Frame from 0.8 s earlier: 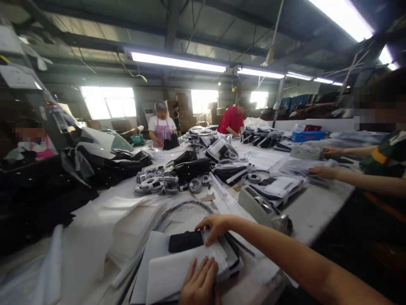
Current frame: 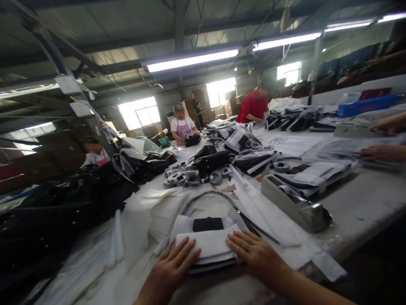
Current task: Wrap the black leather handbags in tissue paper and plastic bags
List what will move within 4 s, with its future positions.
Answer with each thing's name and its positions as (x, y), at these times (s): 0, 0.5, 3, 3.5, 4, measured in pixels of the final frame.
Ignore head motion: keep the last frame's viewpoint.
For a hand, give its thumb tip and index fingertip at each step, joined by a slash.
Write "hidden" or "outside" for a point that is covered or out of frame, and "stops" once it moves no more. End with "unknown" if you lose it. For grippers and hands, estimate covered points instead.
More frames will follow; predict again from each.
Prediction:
black handbag wrapped in white tissue: (204, 243) (209, 245) hidden hidden (202, 224)
left hand: (187, 261)/(201, 251) (200, 271)/(208, 254) unknown
right hand: (242, 253)/(226, 242) (249, 236)/(231, 233) (274, 222)/(273, 223) (255, 256)/(249, 242) (215, 291)/(199, 263)

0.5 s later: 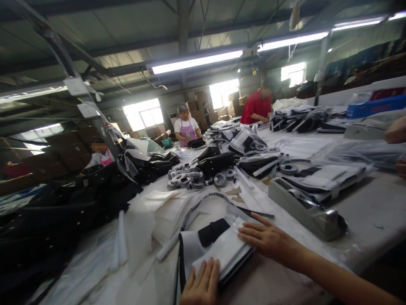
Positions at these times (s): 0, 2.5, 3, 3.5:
black handbag wrapped in white tissue: (214, 251) hidden hidden (207, 228)
right hand: (257, 242)/(238, 239) (283, 228)/(281, 230) (264, 265)/(257, 249) (222, 302)/(205, 270)

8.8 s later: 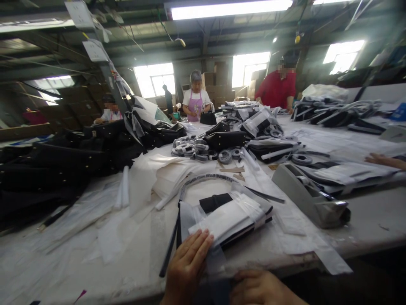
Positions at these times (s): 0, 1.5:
right hand: outside (230, 265)/(217, 259)

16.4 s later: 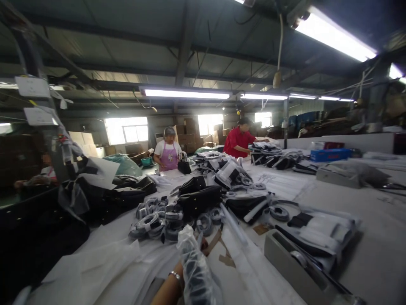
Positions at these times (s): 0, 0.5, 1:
coiled strap in white wrapping: (216, 215) (217, 214) (230, 208)

